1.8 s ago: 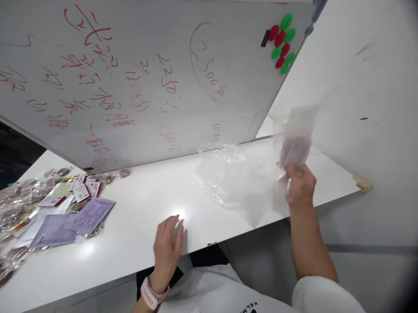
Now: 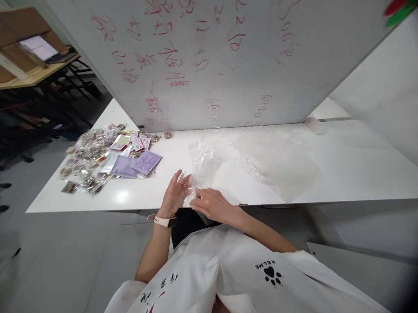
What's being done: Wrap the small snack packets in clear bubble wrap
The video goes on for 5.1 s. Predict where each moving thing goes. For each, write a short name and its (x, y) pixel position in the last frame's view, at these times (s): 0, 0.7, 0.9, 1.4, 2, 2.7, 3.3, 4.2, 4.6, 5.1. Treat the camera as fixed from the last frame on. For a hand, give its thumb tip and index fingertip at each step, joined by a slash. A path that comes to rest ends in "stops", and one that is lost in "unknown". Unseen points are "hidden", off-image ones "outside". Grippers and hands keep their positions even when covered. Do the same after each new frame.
purple snack packets: (137, 164) (137, 164) (137, 164) (137, 164) (137, 164) (145, 164) (125, 166) (220, 182) (216, 185) (216, 185)
clear bubble wrap sheet: (206, 165) (200, 195) (199, 195) (211, 187) (200, 170) (213, 171) (215, 171) (215, 171) (215, 171) (211, 174)
left hand: (178, 174)/(184, 170) (186, 172)/(204, 169) (190, 174)/(210, 172) (184, 176)/(189, 171) (160, 173)/(158, 166) (151, 157)/(145, 153) (113, 164)/(117, 175) (220, 170)/(219, 163) (189, 214)/(192, 205) (200, 206)/(198, 205)
right hand: (192, 207)/(191, 209) (205, 195)/(204, 193) (217, 195)/(217, 192) (239, 177)/(240, 175) (253, 186)/(245, 197) (213, 184)/(208, 178) (213, 184)/(208, 178) (238, 163)/(231, 157) (277, 202)/(271, 218) (258, 197)/(259, 211)

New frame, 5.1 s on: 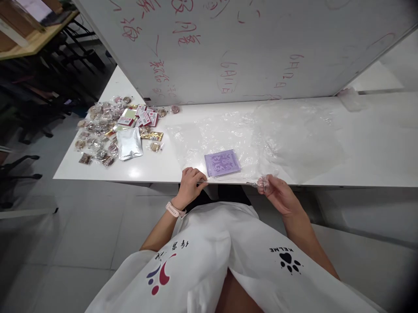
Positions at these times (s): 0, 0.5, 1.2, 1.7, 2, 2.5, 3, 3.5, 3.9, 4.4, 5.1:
purple snack packets: (222, 163) (220, 161) (223, 165) (216, 160) (219, 159) (219, 166) (220, 169) (218, 171) (217, 171) (218, 172) (220, 167)
clear bubble wrap sheet: (221, 150) (218, 146) (221, 149) (217, 153) (219, 153) (220, 157) (221, 160) (202, 159) (201, 159) (214, 159) (218, 158)
left hand: (207, 182)/(205, 181) (226, 170)/(215, 157) (214, 159)/(218, 159) (205, 155)/(203, 163) (214, 165)/(214, 150) (217, 179)/(216, 167) (214, 178)/(216, 167) (211, 180)/(216, 173) (192, 186)/(189, 184) (228, 190)/(226, 174) (218, 170)/(219, 164)
right hand: (269, 175)/(268, 189) (226, 151)/(220, 156) (230, 167)/(218, 158) (219, 153)/(217, 151) (215, 152)/(213, 150) (230, 158)/(226, 155) (254, 163)/(247, 169) (208, 181)/(205, 165) (211, 188)/(207, 165) (217, 184)/(210, 168) (228, 170)/(224, 160)

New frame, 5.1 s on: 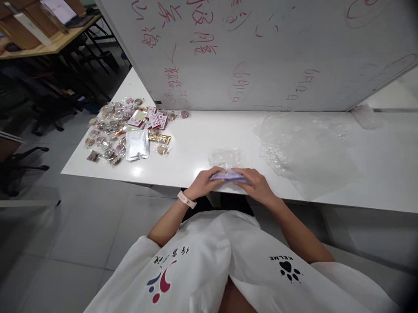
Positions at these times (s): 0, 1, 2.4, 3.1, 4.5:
purple snack packets: (227, 176) (232, 162) (381, 94) (383, 98) (383, 98)
clear bubble wrap sheet: (226, 167) (232, 161) (381, 93) (383, 98) (383, 98)
clear bubble wrap sheet: hidden hidden hidden (292, 152) (226, 161)
left hand: (225, 179)/(225, 172) (227, 164)/(228, 149) (216, 170)/(218, 161) (217, 171)/(217, 165) (156, 122)/(148, 118)
right hand: (235, 180)/(232, 169) (235, 160)/(232, 149) (383, 84)/(390, 84) (322, 140)/(316, 138) (221, 175)/(219, 162)

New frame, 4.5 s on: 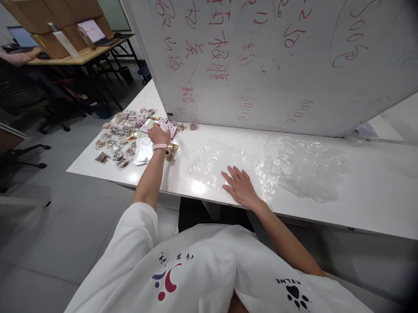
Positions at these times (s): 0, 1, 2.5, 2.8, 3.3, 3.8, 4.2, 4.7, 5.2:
clear bubble wrap sheet: (230, 172) (235, 175) (236, 176) (239, 175) stops
red and white snack packet: (163, 128) (222, 158) (238, 187) (238, 187) (242, 186) stops
left hand: (167, 131)/(160, 127) (221, 163)/(223, 150) (205, 179)/(202, 184) (212, 176)/(213, 167) (244, 192)/(242, 171) (243, 193)/(243, 184) (240, 194)/(241, 182) (240, 192)/(239, 184) (236, 193)/(239, 182)
right hand: (225, 185)/(223, 173) (224, 193)/(220, 184) (267, 188)/(265, 193) (263, 185)/(264, 189) (263, 186)/(264, 188) (265, 184)/(266, 184) (242, 196)/(241, 182) (241, 194)/(242, 184) (243, 185)/(242, 182)

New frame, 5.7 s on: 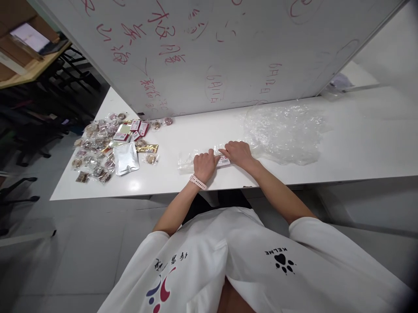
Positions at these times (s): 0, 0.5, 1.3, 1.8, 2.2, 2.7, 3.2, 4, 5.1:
clear bubble wrap sheet: (221, 157) (220, 173) (218, 174) (216, 174) (217, 173) (201, 174) (198, 177) (197, 177) (201, 175)
red and white snack packet: (223, 161) (220, 180) (216, 180) (217, 180) (221, 178) (217, 179) (215, 182) stops
left hand: (219, 155)/(212, 156) (222, 186)/(218, 176) (184, 183)/(178, 188) (219, 192)/(211, 170) (224, 192)/(219, 172) (218, 191)/(219, 175) (194, 195)/(194, 197) (184, 190)/(183, 194) (196, 181)/(191, 175)
right hand: (220, 149)/(228, 152) (238, 174)/(251, 178) (220, 184)/(214, 174) (219, 184)/(213, 174) (251, 194)/(251, 185) (216, 193)/(210, 179) (218, 191)/(209, 185) stops

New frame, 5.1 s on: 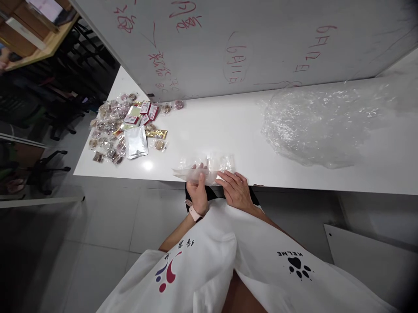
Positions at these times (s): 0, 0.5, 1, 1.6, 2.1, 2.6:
clear bubble wrap sheet: (208, 168) (219, 167) (231, 169) (239, 171) (237, 171) (237, 165)
red and white snack packet: (222, 177) hidden hidden hidden (236, 176) (236, 167)
left hand: (202, 174)/(197, 166) (215, 177)/(205, 160) (237, 188)/(231, 165) (243, 195)/(242, 171) (232, 176)/(232, 170) (239, 163)/(232, 158)
right hand: (226, 185)/(215, 180) (217, 184)/(215, 182) (228, 187)/(233, 197) (245, 190)/(246, 183) (241, 180)/(245, 175) (244, 160)/(247, 154)

